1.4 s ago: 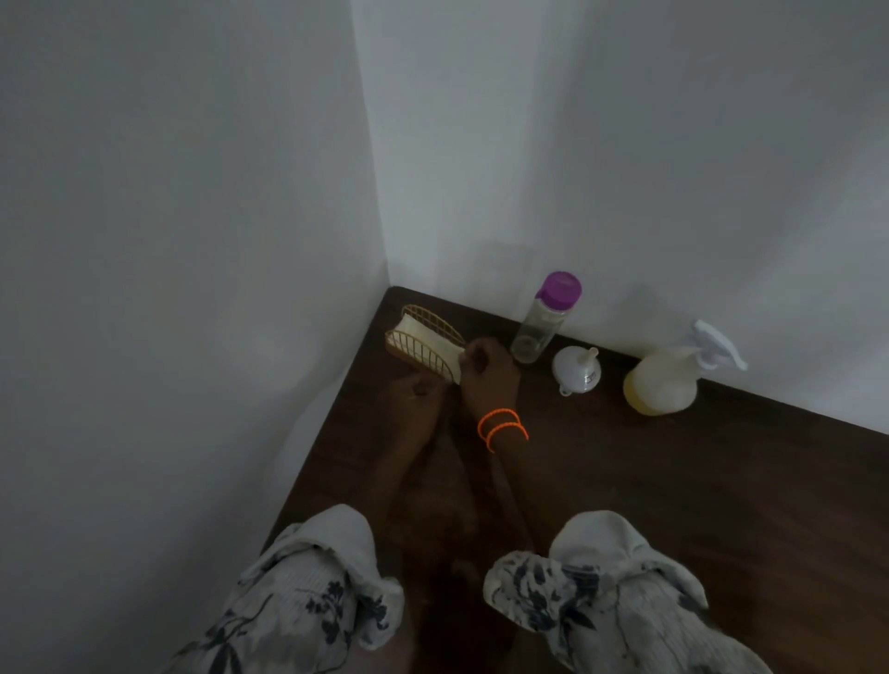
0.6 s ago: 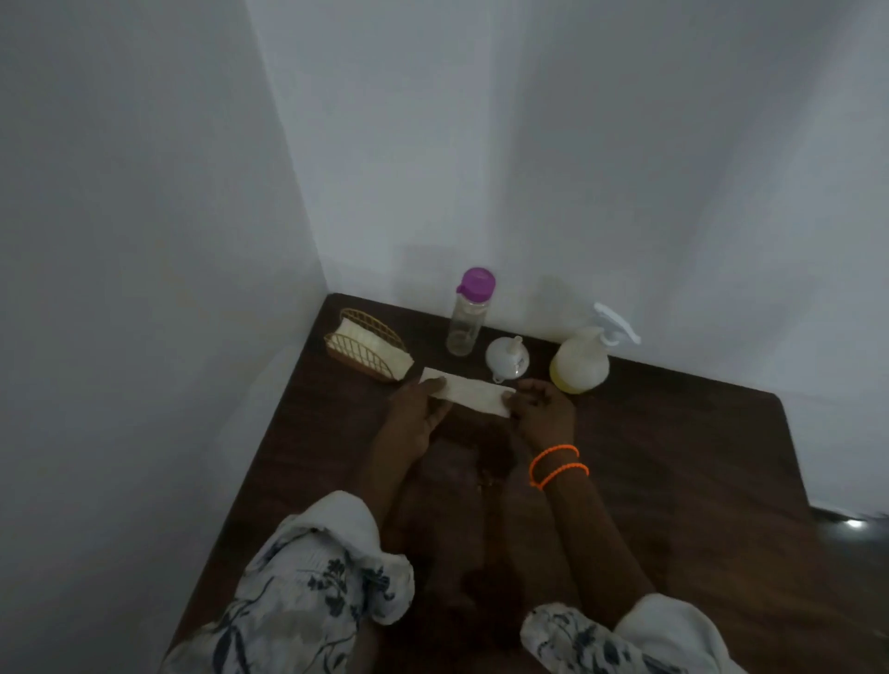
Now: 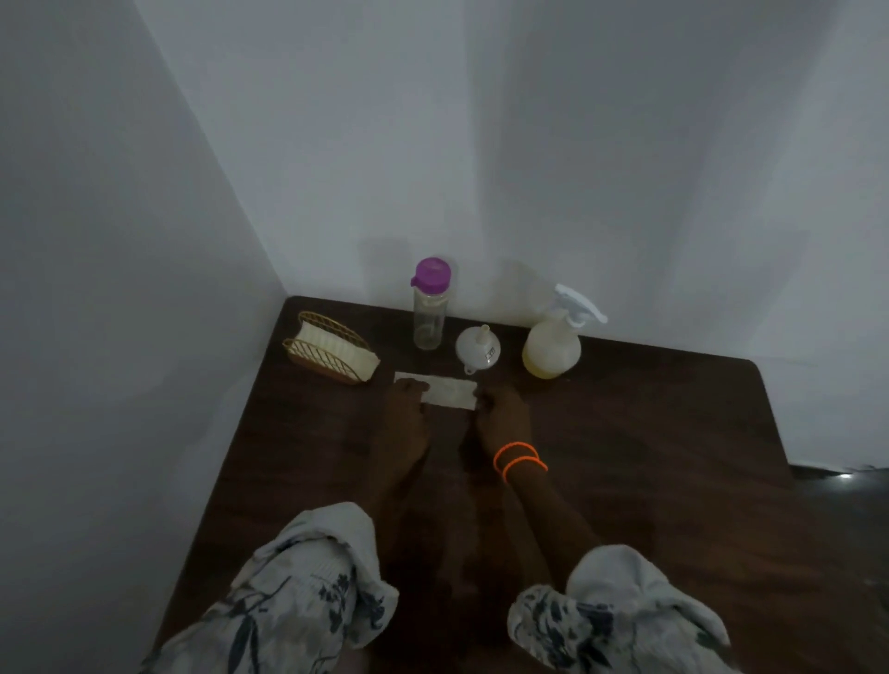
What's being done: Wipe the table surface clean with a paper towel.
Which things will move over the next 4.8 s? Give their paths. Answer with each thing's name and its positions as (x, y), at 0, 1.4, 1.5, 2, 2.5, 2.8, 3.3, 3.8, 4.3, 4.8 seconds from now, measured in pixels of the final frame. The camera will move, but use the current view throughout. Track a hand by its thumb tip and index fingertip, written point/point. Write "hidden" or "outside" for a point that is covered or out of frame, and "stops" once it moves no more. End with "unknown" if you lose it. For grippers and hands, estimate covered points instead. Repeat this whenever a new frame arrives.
white folded paper towel: (438, 391) (434, 531) (439, 553) (497, 523) (522, 419) (482, 395) (419, 394) (384, 507) (475, 522) (540, 403)
left hand: (425, 406)/(425, 385) (411, 585)/(425, 541) (409, 613)/(429, 562) (495, 573)/(500, 514) (507, 453)/(505, 453) (471, 417)/(472, 402) (409, 424)/(407, 411) (359, 566)/(377, 516) (448, 575)/(466, 523) (530, 422)/(536, 399)
right hand: (483, 406)/(476, 395) (448, 576)/(437, 546) (451, 601)/(441, 570) (509, 567)/(501, 535) (532, 459)/(526, 433) (488, 425)/(483, 404) (423, 416)/(419, 402) (389, 548)/(384, 533) (487, 571)/(480, 532) (554, 438)/(546, 417)

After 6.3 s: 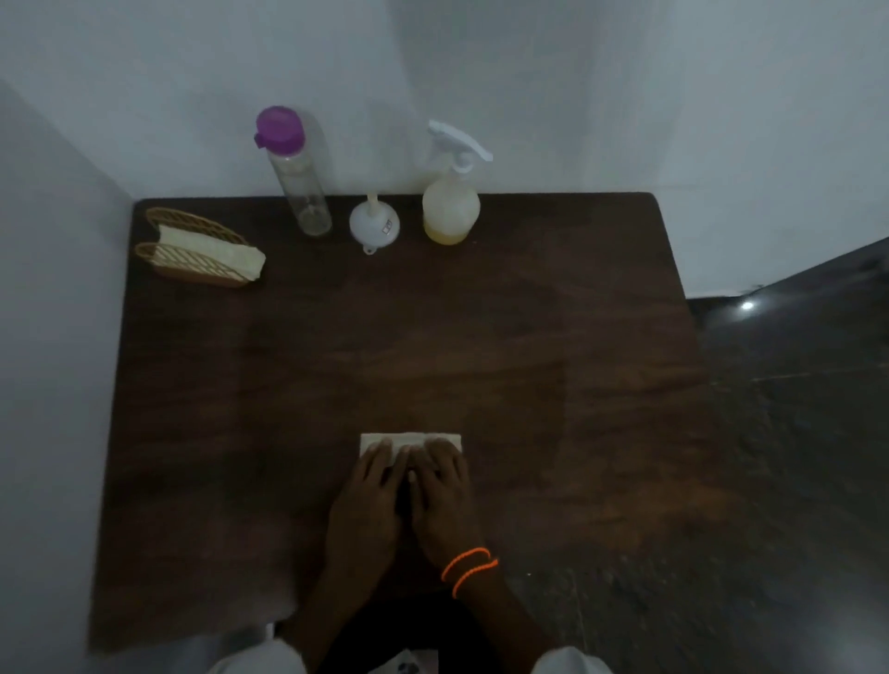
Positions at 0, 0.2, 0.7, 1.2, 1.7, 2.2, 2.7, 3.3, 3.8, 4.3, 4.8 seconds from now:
white folded paper towel: (410, 443) (369, 439) (385, 402) (463, 366) (427, 272) (341, 365) (393, 456) (448, 386) (653, 297) (874, 273) outside
left hand: (398, 505)/(402, 462) (364, 497)/(362, 460) (367, 453)/(373, 438) (454, 400)/(456, 374) (419, 292)/(422, 279) (330, 410)/(331, 383) (387, 497)/(396, 465) (447, 392)/(446, 366) (648, 303)/(653, 281) (849, 261)/(855, 253) (884, 243)/(885, 242)
right hand: (414, 477)/(412, 449) (373, 473)/(369, 446) (386, 437)/(382, 416) (468, 392)/(469, 379) (430, 297)/(428, 288) (346, 397)/(343, 382) (395, 485)/(381, 464) (453, 392)/(453, 374) (648, 307)/(658, 279) (854, 281)/(877, 256) outside

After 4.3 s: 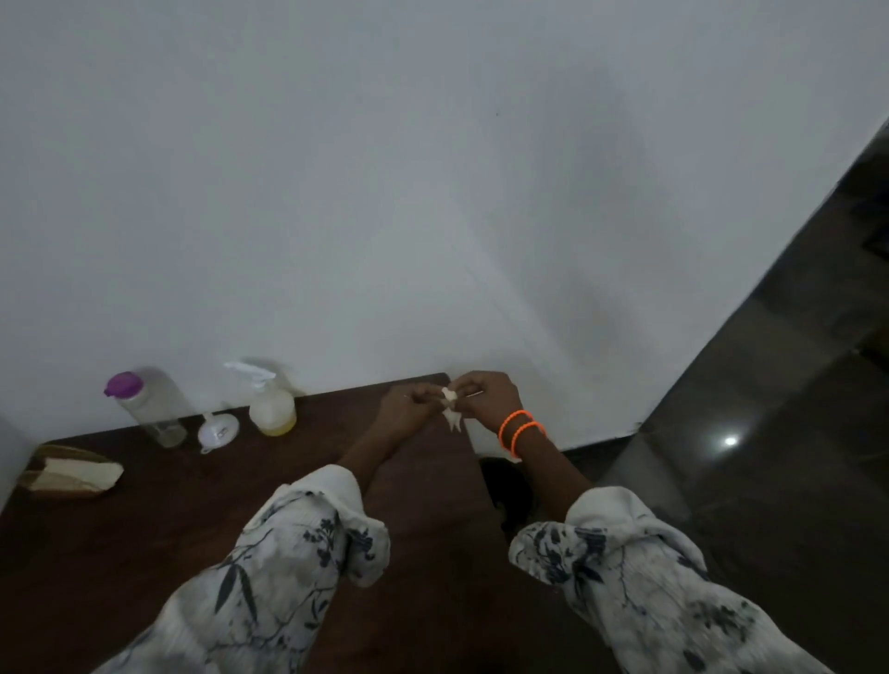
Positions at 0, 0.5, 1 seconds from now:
white folded paper towel: (451, 407) (512, 381) (508, 455)
left hand: (445, 402)/(449, 397) (504, 385)/(508, 384) (490, 395)/(493, 389)
right hand: (458, 413)/(451, 397) (514, 388)/(513, 381) (530, 401)/(533, 389)

